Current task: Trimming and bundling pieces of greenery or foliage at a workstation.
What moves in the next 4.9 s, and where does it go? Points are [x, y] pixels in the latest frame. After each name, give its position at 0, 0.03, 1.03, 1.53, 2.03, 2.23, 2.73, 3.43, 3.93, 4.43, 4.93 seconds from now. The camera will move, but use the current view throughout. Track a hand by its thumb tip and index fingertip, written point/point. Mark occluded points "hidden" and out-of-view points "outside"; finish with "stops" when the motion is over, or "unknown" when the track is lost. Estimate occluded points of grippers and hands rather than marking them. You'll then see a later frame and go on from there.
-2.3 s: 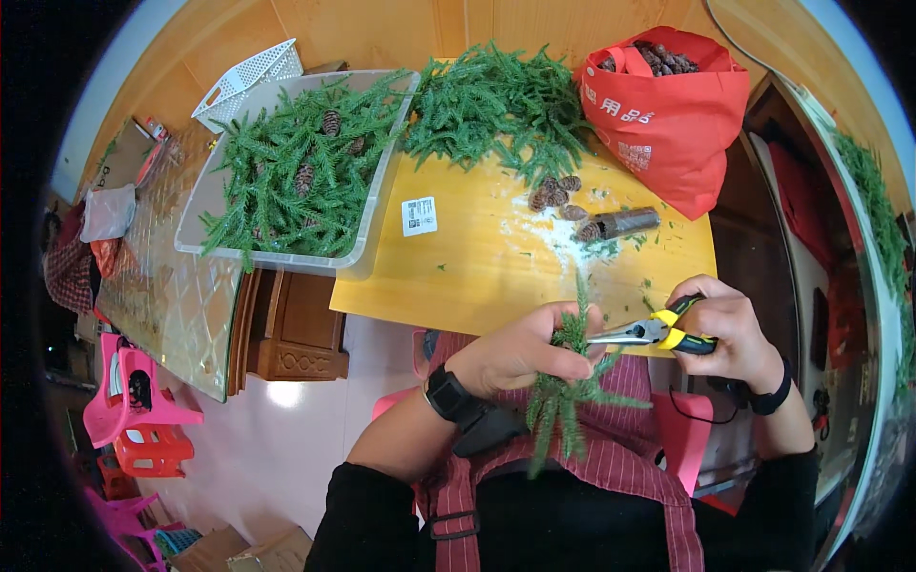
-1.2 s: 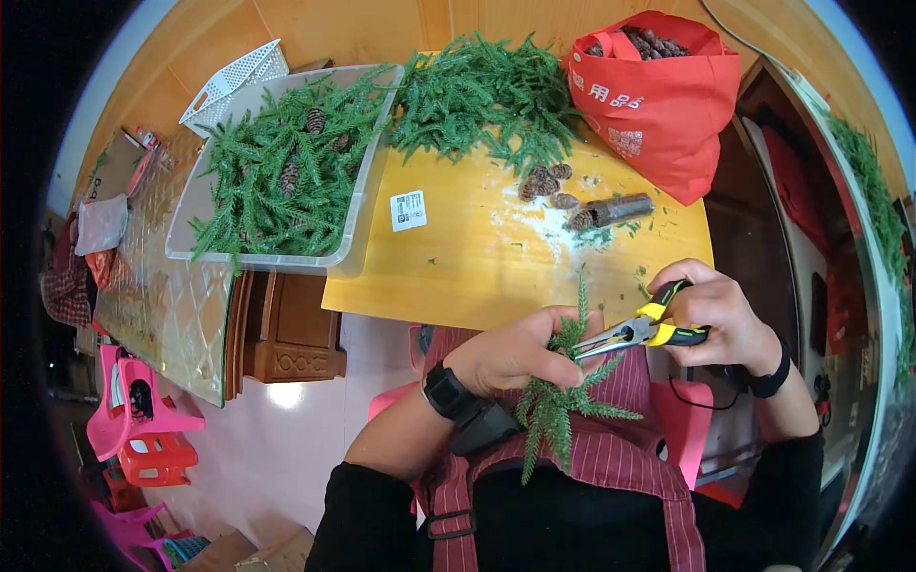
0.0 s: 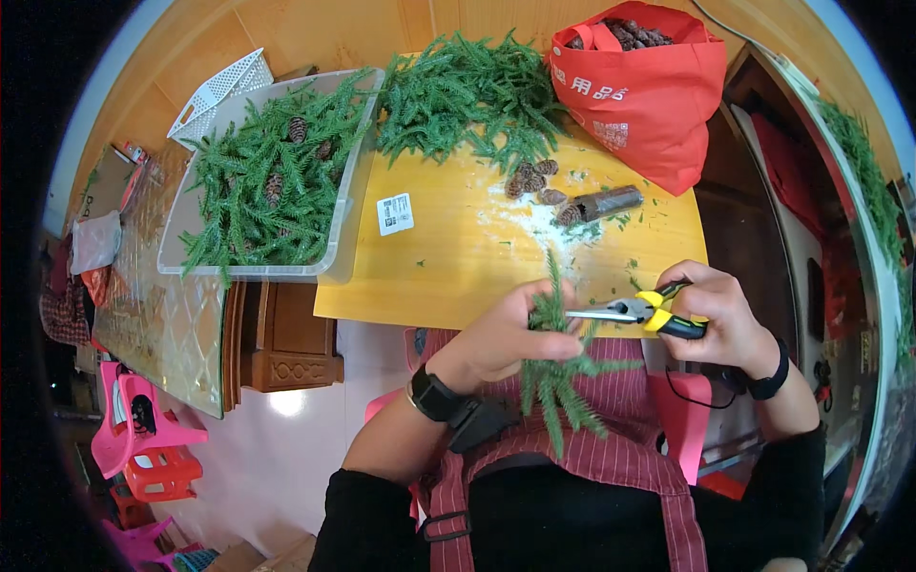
yellow and black needle-nose pliers: [644, 310] [643, 306] [644, 304] [654, 294] [641, 310] [645, 293] [647, 299] [656, 293] [655, 295] [653, 301] [650, 307]
green fir sprig with pine cone: [555, 352] [555, 347] [552, 302] [557, 325] [555, 361] [551, 308] [556, 306] [555, 344] [552, 353] [555, 356] [554, 367]
left hand: [579, 351]/[568, 320] [582, 341]/[567, 309] [579, 304]/[551, 283] [581, 329]/[564, 299] [567, 358]/[563, 325] [576, 316]/[553, 289] [573, 307]/[561, 285] [561, 295]/[566, 292] [566, 324]/[561, 311] [567, 350]/[570, 314] [568, 357]/[572, 329]
right hand: [665, 337]/[683, 324] [666, 334]/[684, 322] [662, 343]/[680, 333] [672, 331]/[688, 316] [660, 328]/[680, 316] [662, 326]/[681, 317] [664, 338]/[685, 325] [675, 332]/[695, 312] [673, 326]/[692, 307] [668, 322]/[689, 309] [668, 321]/[685, 312]

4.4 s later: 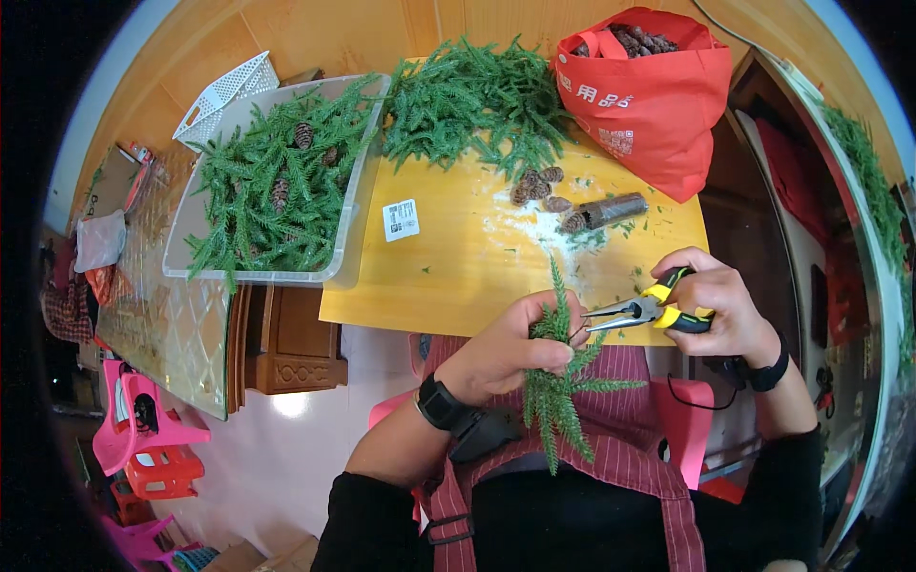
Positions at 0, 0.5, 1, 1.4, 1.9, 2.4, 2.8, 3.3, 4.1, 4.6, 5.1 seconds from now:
yellow and black needle-nose pliers: [655, 309] [653, 315] [649, 304] [648, 310] [651, 312] [649, 318] [665, 349] [660, 349] [681, 299] [661, 304] [657, 312]
green fir sprig with pine cone: [558, 365] [557, 375] [552, 315] [553, 319] [556, 319] [555, 322] [567, 337] [559, 331] [559, 311] [562, 319] [559, 323]
left hand: [569, 359]/[573, 323] [571, 366]/[575, 337] [573, 325]/[551, 299] [582, 329]/[552, 305] [579, 330]/[558, 305] [577, 334]/[561, 308] [585, 359]/[581, 330] [575, 352]/[575, 327] [567, 325]/[565, 303] [570, 331]/[570, 312] [569, 333]/[569, 318]
right hand: [670, 331]/[691, 318] [670, 329]/[687, 321] [673, 341]/[689, 327] [671, 349]/[684, 330] [670, 348]/[684, 330] [673, 347]/[691, 331] [690, 367]/[705, 356] [694, 372]/[676, 390] [693, 351]/[706, 334] [682, 323]/[690, 313] [682, 327]/[693, 318]

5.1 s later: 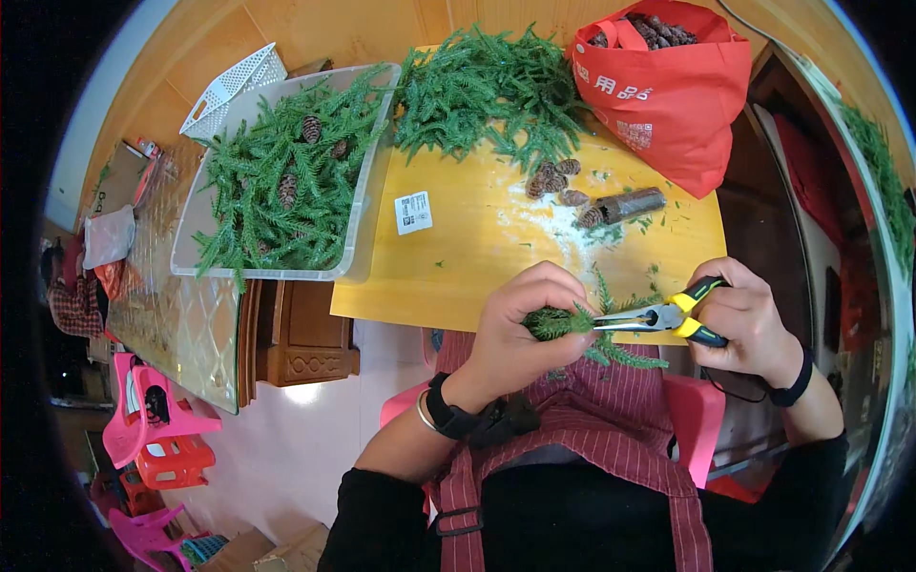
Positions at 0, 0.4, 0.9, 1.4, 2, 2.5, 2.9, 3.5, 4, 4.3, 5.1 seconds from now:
yellow and black needle-nose pliers: [674, 315] [670, 317] [670, 319] [675, 313] [677, 320] [678, 318] [675, 320] [677, 318] [693, 289] [716, 239] [686, 244]
green fir sprig with pine cone: [575, 325] [571, 326] [574, 326] [575, 318] [584, 330] [578, 330] [576, 325] [578, 325] [584, 307] [542, 272] hidden
left hand: [585, 335]/[586, 320] [583, 335]/[582, 321] [584, 333]/[581, 320] [588, 333]/[582, 312] [592, 339]/[585, 318] [590, 341]/[585, 320] [591, 342]/[582, 317] [592, 349]/[581, 312] [585, 321]/[570, 273] [554, 287]/[528, 235] [196, 85]/[190, 88]
right hand: [699, 331]/[710, 323] [694, 339]/[702, 331] [690, 341]/[700, 330] [696, 337]/[704, 327] [702, 338]/[711, 321] [701, 335]/[718, 320] [698, 338]/[717, 324] [700, 339]/[714, 323] [707, 344]/[699, 330] [726, 268]/[734, 272] [698, 272]/[704, 263]

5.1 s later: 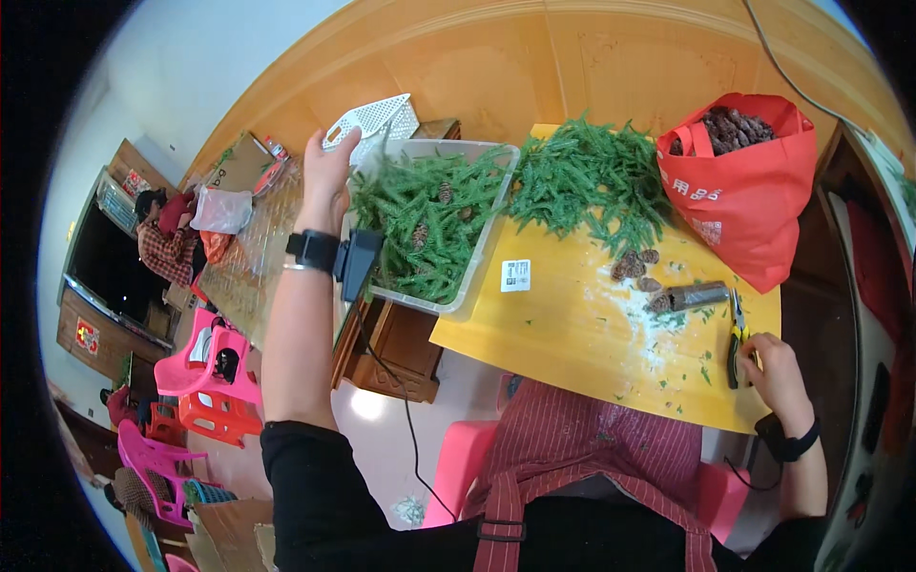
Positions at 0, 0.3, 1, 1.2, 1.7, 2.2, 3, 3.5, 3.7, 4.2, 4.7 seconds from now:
green fir sprig: hidden hidden [631, 206] [639, 265] [647, 326] [645, 341] [652, 346] [637, 341] [641, 344] [640, 347] [638, 351]
left hand: [349, 132]/[340, 128] [577, 169]/[584, 171] [610, 227]/[601, 220] [614, 245]/[625, 245] [623, 343]/[636, 318] [629, 362]/[638, 340] [633, 355]/[638, 322] [626, 339]/[621, 330] [632, 348]/[630, 330] [638, 359]/[642, 333] [628, 350]/[628, 331]
right hand: [744, 359]/[750, 352] [726, 319]/[725, 317] [675, 344]/[676, 341] [680, 323]/[676, 312] [667, 333]/[668, 308] [673, 329]/[671, 319] [664, 349]/[641, 341] [672, 337]/[682, 314] [649, 357]/[669, 316] [659, 353]/[663, 320] [635, 376]/[657, 306]

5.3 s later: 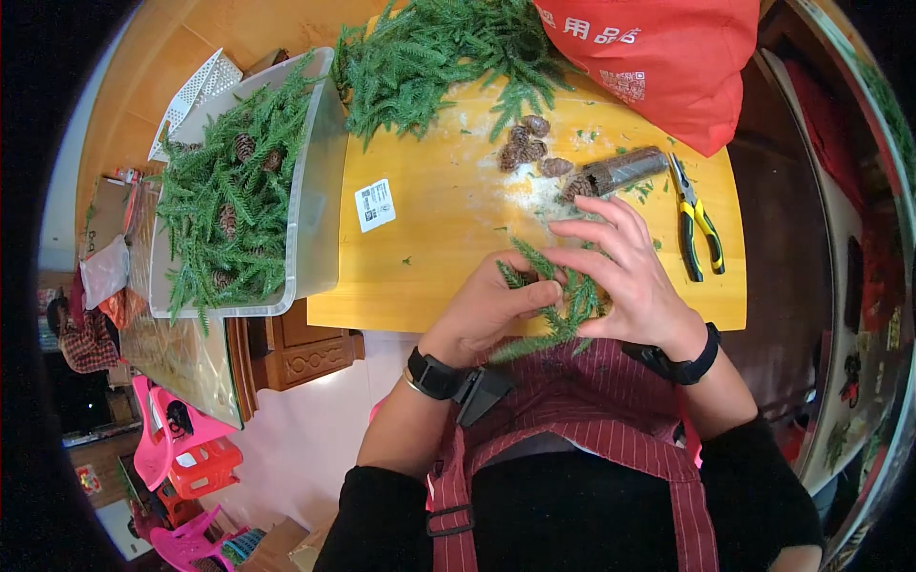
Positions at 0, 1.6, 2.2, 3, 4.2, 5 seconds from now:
green fir sprig: [561, 297] [566, 287] [571, 280] [573, 293] stops
left hand: [557, 288]/[564, 280] [563, 268]/[560, 251] [555, 259]/[554, 246] [562, 275]/[563, 272] [556, 266]/[564, 263] [557, 272]/[561, 272]
right hand: [576, 331]/[557, 257] [579, 317]/[569, 249] [596, 267]/[581, 257] [610, 268]/[591, 259] [593, 285]/[577, 277] [594, 292]/[582, 274]

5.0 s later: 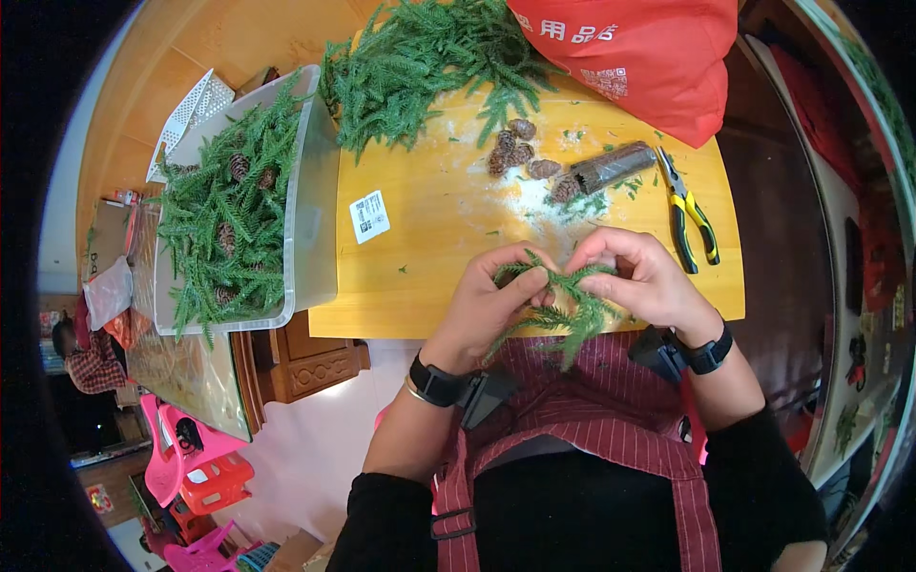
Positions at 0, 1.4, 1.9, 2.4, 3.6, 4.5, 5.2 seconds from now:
green fir sprig: [564, 296] [562, 264] [565, 270] [564, 276] [574, 296] [568, 295] [554, 298]
right hand: [585, 290]/[573, 273] [574, 273]/[574, 237] [580, 271]/[580, 251] [588, 271]/[575, 261] [587, 307]/[584, 291] [589, 281]/[586, 267] [580, 274]/[582, 262]

